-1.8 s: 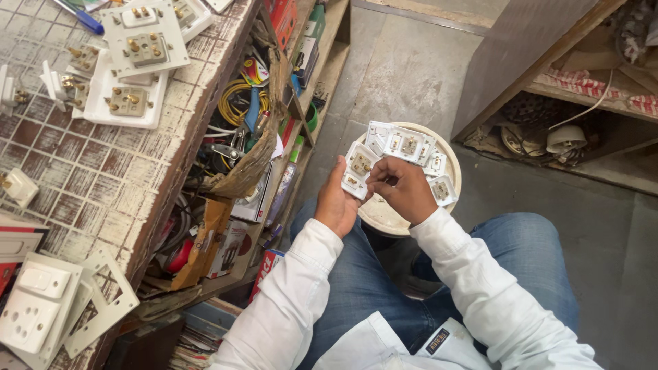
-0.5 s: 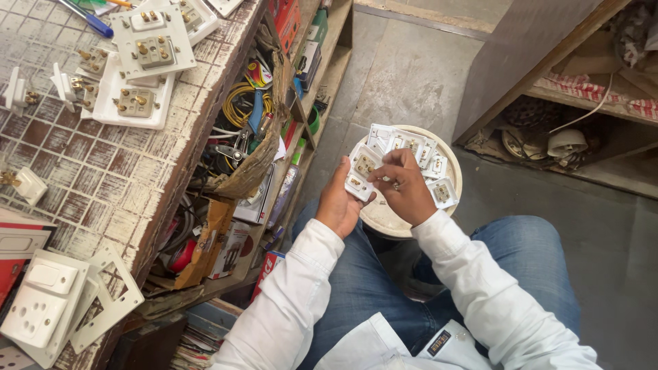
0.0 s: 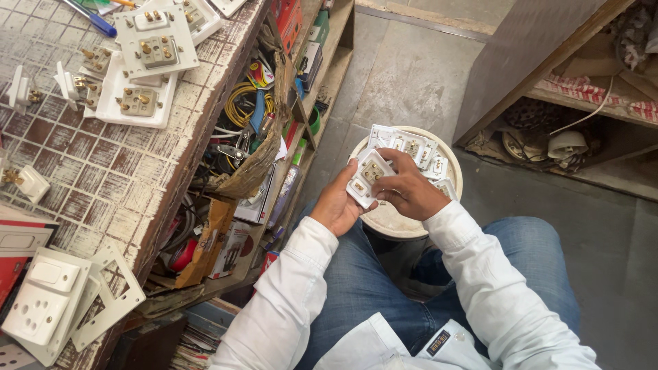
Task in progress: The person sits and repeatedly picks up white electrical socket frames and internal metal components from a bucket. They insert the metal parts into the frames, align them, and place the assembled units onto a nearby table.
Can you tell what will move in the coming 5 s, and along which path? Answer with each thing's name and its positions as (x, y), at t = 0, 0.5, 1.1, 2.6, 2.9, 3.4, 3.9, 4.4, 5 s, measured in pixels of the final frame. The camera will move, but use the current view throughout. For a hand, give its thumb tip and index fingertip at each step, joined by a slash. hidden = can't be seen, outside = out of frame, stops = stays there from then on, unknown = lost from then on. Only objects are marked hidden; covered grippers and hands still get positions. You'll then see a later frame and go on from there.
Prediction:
white switch-socket plate: (369, 178) (368, 175) (363, 172) (378, 173) (377, 172) (377, 180) (380, 181) stops
left hand: (349, 161)/(369, 163) (345, 160)/(366, 161) (345, 160)/(359, 159) (378, 180)/(368, 165) stops
right hand: (380, 201)/(373, 194) (376, 199)/(371, 194) (400, 182)/(396, 179) (388, 168)/(403, 171) (383, 169)/(400, 173) (389, 171)/(390, 165) (395, 179)/(385, 171) stops

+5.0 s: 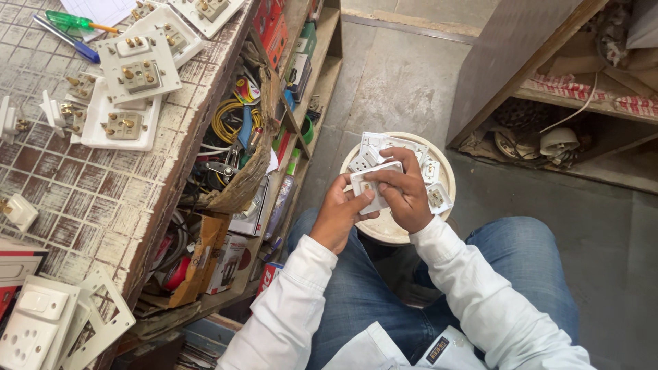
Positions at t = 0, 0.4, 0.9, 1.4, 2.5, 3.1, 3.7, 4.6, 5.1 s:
right hand: (387, 190)/(375, 181) (386, 188)/(375, 182) (380, 187)/(372, 179) (374, 184)/(372, 177) (385, 187)/(373, 177) stops

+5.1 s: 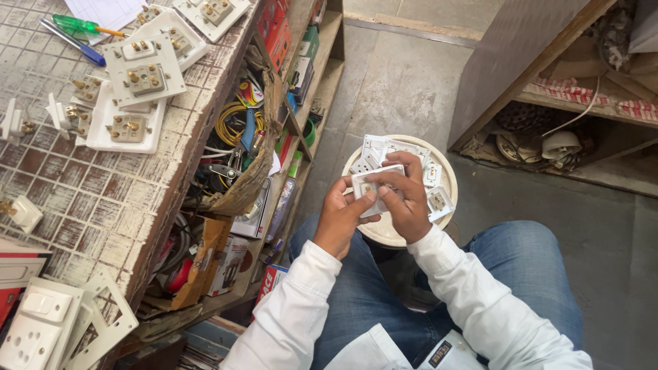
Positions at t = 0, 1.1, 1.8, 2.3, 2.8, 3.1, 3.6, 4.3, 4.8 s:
white switch-socket plate: (375, 190) (437, 186) stops
white switch-socket plate: (439, 202) (439, 202) (437, 208) (356, 218) (360, 216) (362, 215) (364, 213) (386, 213) (385, 214)
small white switch module: (25, 215) (25, 215) (25, 215) (25, 215) (25, 215) (204, 199) (433, 178) (401, 216) (393, 222)
left hand: (373, 195)/(367, 180) (331, 179)/(330, 174) (423, 213)/(411, 213) (365, 227)/(354, 212) (382, 228)/(371, 215) (374, 224)/(365, 210) (366, 214)/(362, 193) (368, 214)/(362, 199) (384, 226)/(368, 196)
right hand: (383, 192)/(376, 185) (449, 175)/(453, 171) (449, 178)/(451, 176) (446, 155)/(453, 150) (76, 222)/(45, 222) (31, 212)/(26, 203) (449, 179)/(451, 171) (417, 218)/(412, 208) (400, 225)/(404, 209)

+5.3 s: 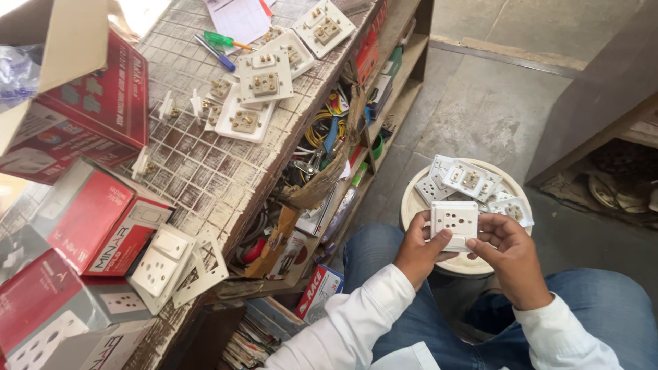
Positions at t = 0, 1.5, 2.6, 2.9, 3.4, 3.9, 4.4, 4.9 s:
white switch-socket plate: (453, 225) (434, 208) (437, 207) (433, 205) (431, 201) (435, 203) (440, 216) (456, 237)
small white switch module: (455, 243) (439, 221) (441, 220) (438, 218) (434, 217) (443, 218) (456, 224) (465, 233)
left hand: (446, 232)/(439, 215) (432, 218)/(423, 205) (422, 214)/(423, 203) (419, 213)/(419, 202) (420, 214)/(420, 201) (422, 219)/(419, 200) (431, 225)/(413, 187) (468, 261)/(462, 229)
right hand: (471, 241)/(476, 219) (464, 224)/(458, 220) (454, 236)/(454, 232) (466, 211)/(466, 213) (441, 222)/(438, 214) (431, 226)/(452, 208) (470, 216)/(458, 206) (475, 213)/(460, 205)

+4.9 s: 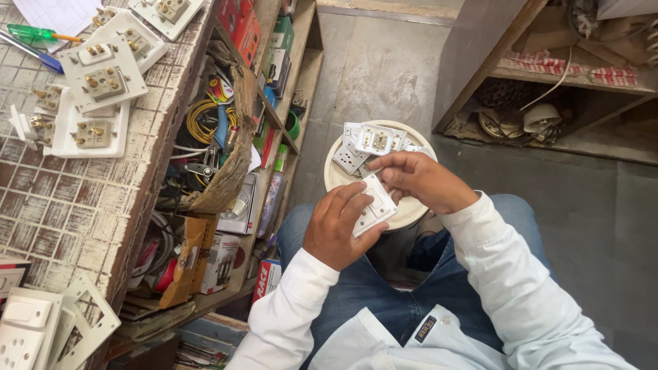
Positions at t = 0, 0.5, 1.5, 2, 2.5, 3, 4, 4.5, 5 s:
white switch-socket plate: (369, 205) (362, 193) (340, 193) (337, 194) stops
small white switch module: (377, 198) (364, 192) (341, 181) (338, 183) (342, 185) stops
left hand: (384, 226)/(370, 197) (368, 207)/(357, 184) (316, 181)/(328, 175) (319, 183)/(328, 179) (324, 185)/(332, 182) (320, 184)/(344, 186) (315, 181)/(334, 179) (319, 183)/(331, 182) (322, 183)/(333, 182)
right hand: (383, 176)/(369, 171) (379, 167)/(376, 164) (367, 180)/(366, 176) (356, 192)/(353, 180) (355, 198)/(351, 191) (369, 208)/(360, 203) (375, 185)/(372, 177) (370, 202)/(368, 195) (368, 207)/(367, 199)

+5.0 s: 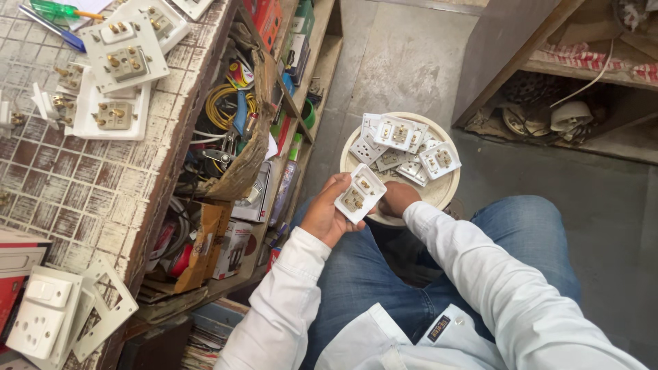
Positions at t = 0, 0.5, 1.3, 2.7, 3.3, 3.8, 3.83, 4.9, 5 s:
right hand: (383, 203)/(383, 195) (378, 197)/(379, 187) (359, 178)/(359, 171) (381, 181)/(369, 177) (367, 184)/(363, 174) (369, 189)/(371, 182) stops

